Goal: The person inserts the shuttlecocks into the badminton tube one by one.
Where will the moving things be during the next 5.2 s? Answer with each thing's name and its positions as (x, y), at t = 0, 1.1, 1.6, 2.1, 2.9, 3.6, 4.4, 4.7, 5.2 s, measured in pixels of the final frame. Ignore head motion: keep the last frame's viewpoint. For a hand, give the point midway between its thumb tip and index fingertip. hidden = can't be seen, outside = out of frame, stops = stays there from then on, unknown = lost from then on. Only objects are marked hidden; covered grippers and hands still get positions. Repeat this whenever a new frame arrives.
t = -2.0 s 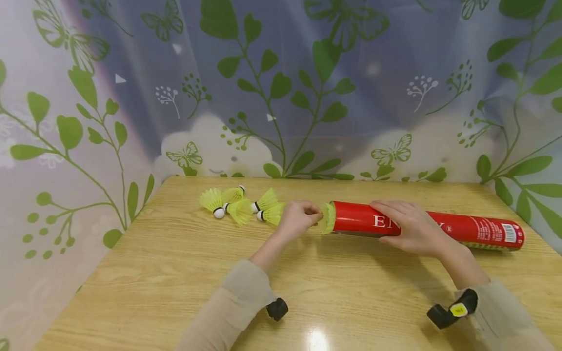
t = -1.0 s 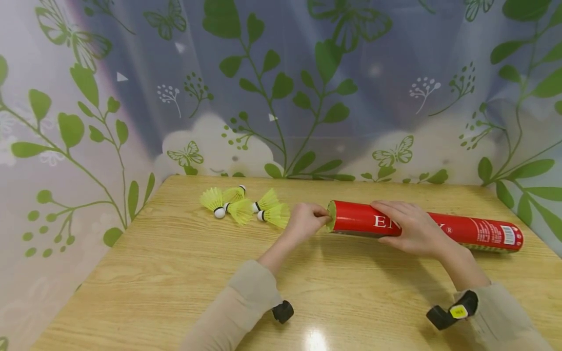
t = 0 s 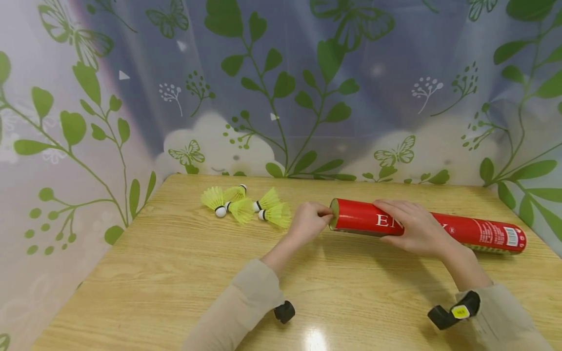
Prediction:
yellow shuttlecock: (240, 210) (240, 210) (240, 210) (243, 210) (238, 212) (236, 213) (275, 216) (288, 218) (306, 223)
left hand: (331, 214) (269, 209) (239, 203) (241, 205) (230, 208) (229, 203) (265, 203) (279, 205) (296, 208)

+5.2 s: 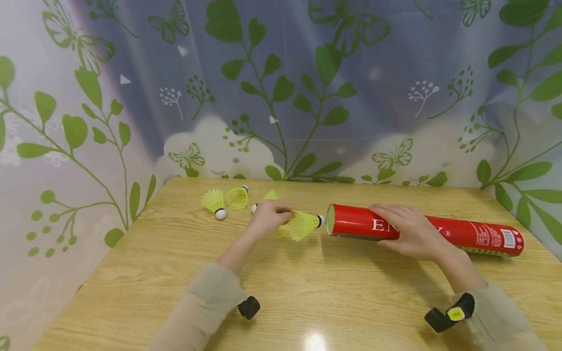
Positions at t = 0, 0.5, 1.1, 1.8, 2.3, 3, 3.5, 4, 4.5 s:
yellow shuttlecock: (305, 224) (318, 224) (325, 221) (326, 223) (329, 221) (334, 218) hidden hidden hidden
left hand: (295, 210) (307, 211) (318, 211) (319, 216) (323, 217) (330, 216) (331, 216) (332, 215) (326, 212)

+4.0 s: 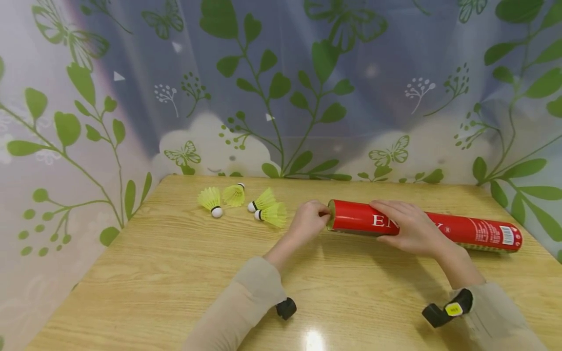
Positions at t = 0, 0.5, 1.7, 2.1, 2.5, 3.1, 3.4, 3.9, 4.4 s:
yellow shuttlecock: (271, 214) (271, 214) (271, 214) (278, 215) (271, 219) (273, 219) (278, 215) (293, 216) (311, 220)
left hand: (329, 213) (322, 209) (280, 207) (274, 209) (265, 211) (266, 206) (271, 204) (284, 205) (300, 208)

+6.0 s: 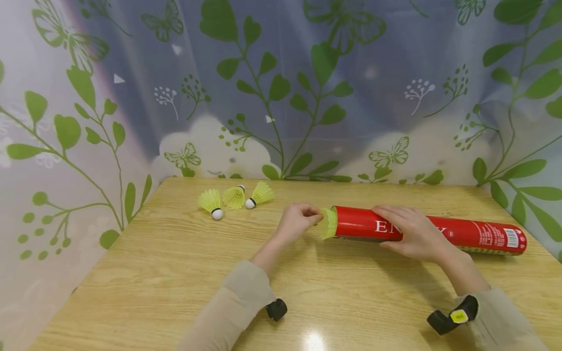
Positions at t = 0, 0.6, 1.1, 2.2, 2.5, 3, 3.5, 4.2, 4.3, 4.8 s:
left hand: (320, 215) (324, 213) (327, 213) (331, 214) (322, 212) (295, 211) (255, 207) (214, 198) (211, 198) (205, 194)

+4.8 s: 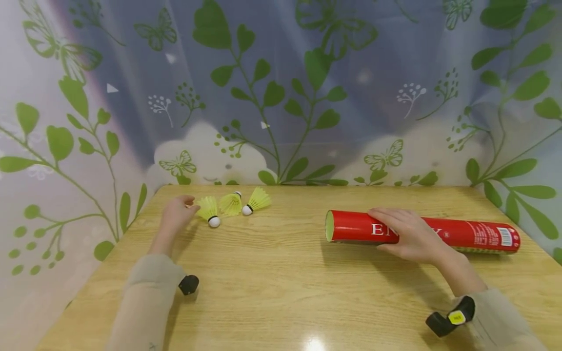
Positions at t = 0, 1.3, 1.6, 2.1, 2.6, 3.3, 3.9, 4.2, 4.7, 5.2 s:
yellow shuttlecock: (208, 211) (207, 216) (209, 214) (221, 214) (240, 214) (263, 215) (285, 215) (294, 217) (306, 214) (314, 212)
left hand: (201, 201) (199, 215) (201, 214) (213, 213) (231, 214) (252, 216) (273, 216) (283, 219) (293, 219) (302, 218)

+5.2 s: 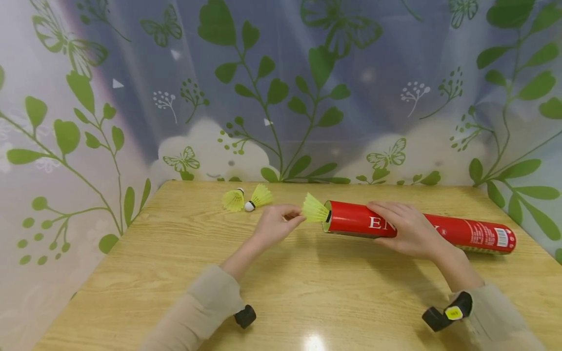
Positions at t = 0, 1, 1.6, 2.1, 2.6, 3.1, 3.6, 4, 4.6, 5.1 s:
yellow shuttlecock: (315, 210) (325, 214) (327, 212) (330, 210) hidden hidden hidden hidden hidden hidden
left hand: (303, 215) (318, 224) (323, 221) (328, 218) (332, 221) (329, 222) (297, 209) (266, 200) (242, 192) (239, 191)

